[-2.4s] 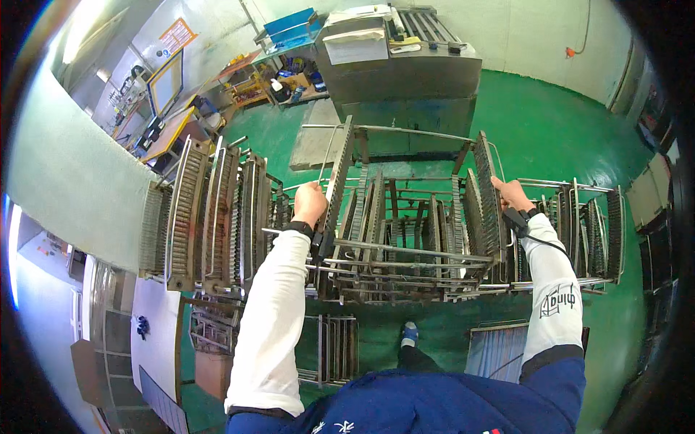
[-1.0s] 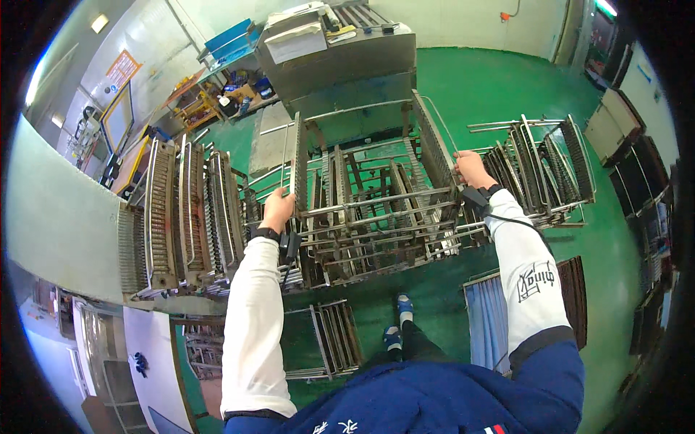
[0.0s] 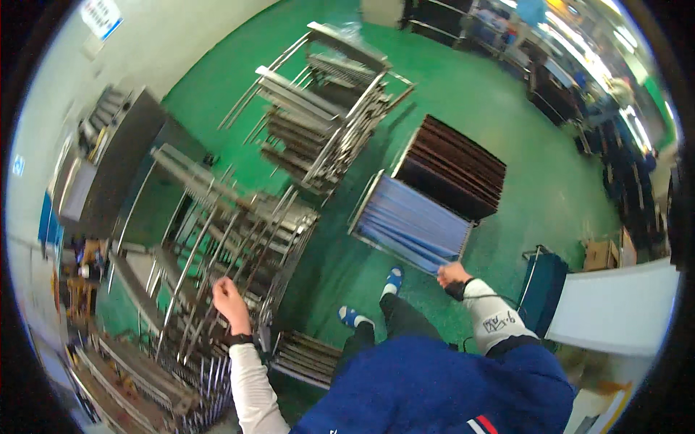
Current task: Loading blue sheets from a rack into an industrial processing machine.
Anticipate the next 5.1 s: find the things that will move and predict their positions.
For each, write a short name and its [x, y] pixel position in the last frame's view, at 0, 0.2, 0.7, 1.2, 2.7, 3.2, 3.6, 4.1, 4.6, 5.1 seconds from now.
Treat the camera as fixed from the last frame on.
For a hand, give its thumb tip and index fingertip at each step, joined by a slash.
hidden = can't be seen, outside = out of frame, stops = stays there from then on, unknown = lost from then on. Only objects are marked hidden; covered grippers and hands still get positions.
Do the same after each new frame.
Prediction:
metal rack of blue sheets: [413, 226] [413, 226] [413, 226] [414, 230] [403, 257] [426, 302] [451, 328] [506, 353] [541, 378] [535, 409]
left hand: [230, 279]/[229, 278] [299, 249]/[299, 250] [364, 222]/[359, 229] [367, 200]/[360, 207] [379, 201]/[373, 207] [441, 221]/[432, 221] [516, 260]/[507, 255] [569, 297]/[564, 295] [595, 332]/[591, 330] [582, 370]/[579, 367]
right hand: [439, 274]/[441, 279] [452, 276]/[452, 282] [459, 264]/[457, 270] [465, 257]/[465, 266] [471, 274]/[466, 285] [462, 367]/[449, 380] [429, 406]/[423, 412] [461, 423]/[446, 420] outside outside

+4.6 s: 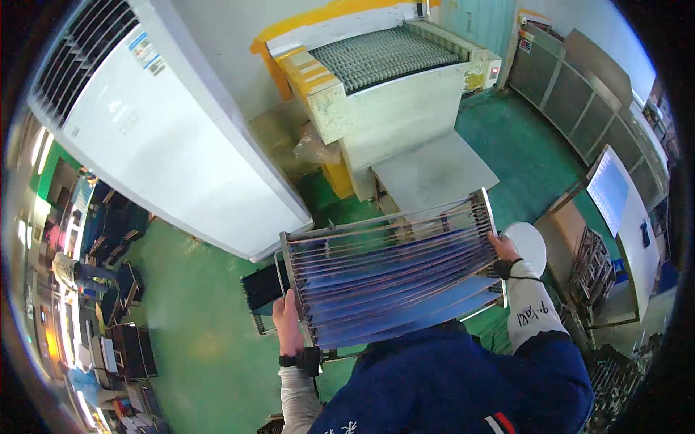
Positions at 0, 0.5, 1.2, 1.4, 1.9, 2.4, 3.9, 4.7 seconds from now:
metal rack of blue sheets: [393, 277] [408, 208] [435, 176] [436, 176] [436, 166] stops
blue copper-edged sheet: hidden hidden hidden hidden hidden hidden [395, 42] [380, 32]
blue copper-edged sheet: hidden hidden hidden hidden hidden [445, 189] [370, 82] [357, 67]
left hand: [289, 294]/[295, 301] [327, 209]/[330, 220] [370, 167]/[374, 175] [374, 173]/[377, 180] [372, 183]/[374, 190] [363, 240]/[365, 246] [409, 225]/[413, 229] [430, 249]/[426, 258]
right hand: [487, 233]/[493, 244] [478, 169]/[489, 180] [485, 130]/[497, 141] [482, 130]/[494, 139] [472, 156]/[469, 151] [466, 178]/[467, 178] [411, 57]/[410, 59] [381, 48]/[378, 53]

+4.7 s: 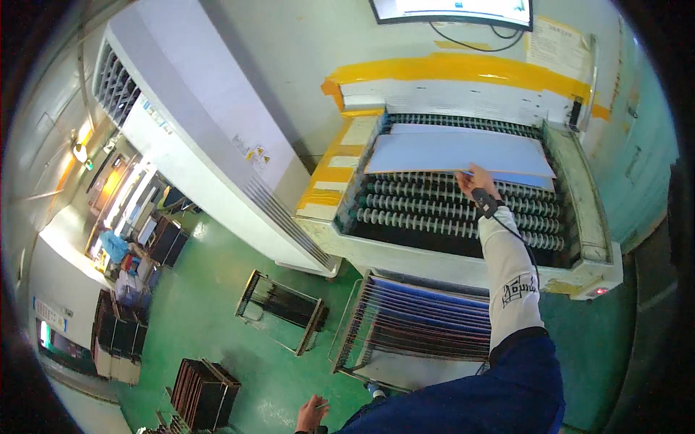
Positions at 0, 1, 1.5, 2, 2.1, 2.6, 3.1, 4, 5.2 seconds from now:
blue copper-edged sheet: [467, 144] [470, 142] [470, 142] [461, 134] [461, 134] [458, 131] [452, 127] [455, 126] hidden
blue copper-edged sheet: [456, 156] [458, 214] [451, 196] stops
left hand: [316, 402]/[319, 400] [321, 384]/[328, 388] [321, 386]/[328, 390] [316, 409]/[320, 410] [316, 411]/[321, 412] [325, 403]/[330, 407] [325, 411]/[330, 415] [326, 408]/[331, 413] [340, 390]/[345, 392]
right hand: [468, 164]/[461, 168] [467, 252]/[456, 259] [471, 218]/[465, 225] [482, 159]/[487, 149] [478, 157]/[483, 143] [480, 147]/[484, 139] [478, 132]/[477, 130] [451, 163]/[452, 145] [425, 369]/[422, 357]

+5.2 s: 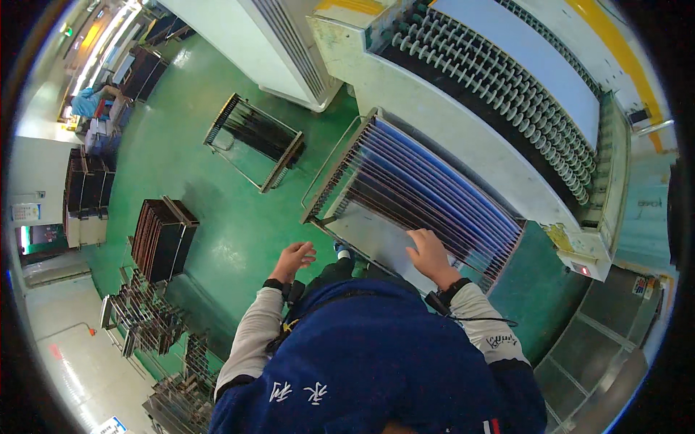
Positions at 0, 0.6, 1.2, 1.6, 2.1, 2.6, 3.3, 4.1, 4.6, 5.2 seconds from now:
blue copper-edged sheet: hidden [415, 231] [489, 148] [527, 103] [529, 87] [548, 36] stops
blue copper-edged sheet: hidden hidden hidden hidden hidden hidden [417, 235] [392, 243] [532, 159] [539, 117]
left hand: [308, 243]/[312, 247] [281, 264]/[285, 269] [289, 246]/[292, 250] [290, 250]/[292, 256] stops
right hand: [409, 249]/[411, 233] [408, 242]/[409, 241] [534, 202]/[530, 209] [553, 166]/[556, 162] [535, 138]/[524, 133] [427, 221]/[428, 218] [410, 244]/[415, 240] [432, 236]/[435, 234] [538, 206]/[535, 199] [514, 159]/[512, 156]

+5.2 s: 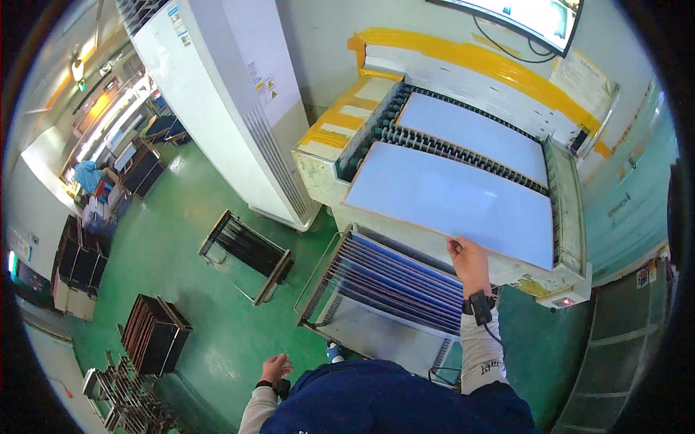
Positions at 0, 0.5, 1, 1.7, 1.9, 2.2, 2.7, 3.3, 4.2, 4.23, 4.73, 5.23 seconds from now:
blue copper-edged sheet: [454, 201] [457, 136] stops
blue copper-edged sheet: hidden hidden hidden [389, 310] [380, 308] [379, 307] [431, 241] [455, 206] [447, 194] [446, 195] [464, 139] [464, 139]
right hand: [464, 238]/[462, 236] [445, 236]/[433, 241] [397, 325]/[397, 315] [392, 327]/[395, 321] [396, 322]/[397, 318] [404, 318]/[406, 316] [469, 267]/[470, 264] [476, 260]/[473, 258] [469, 239]/[456, 243] [470, 238]/[457, 242] [463, 239]/[449, 243] [396, 318]/[398, 307]

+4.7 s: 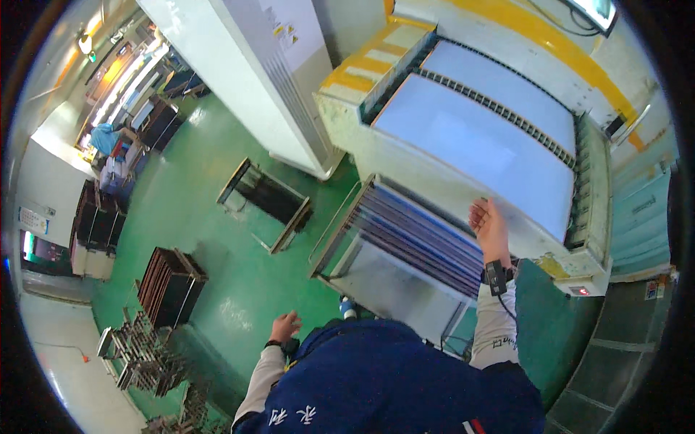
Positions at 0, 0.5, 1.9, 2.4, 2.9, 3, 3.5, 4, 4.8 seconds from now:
blue copper-edged sheet: hidden [413, 272] [438, 218] [450, 175] [462, 181] [470, 179] [479, 161] [477, 154] [482, 146]
right hand: [489, 202]/[475, 204] [412, 277]/[415, 266] [478, 238]/[482, 242] [492, 229]/[491, 227] [497, 234]/[498, 235] [498, 235]/[500, 235] [491, 209]/[482, 211] [492, 198]/[480, 203] [412, 275]/[418, 265]

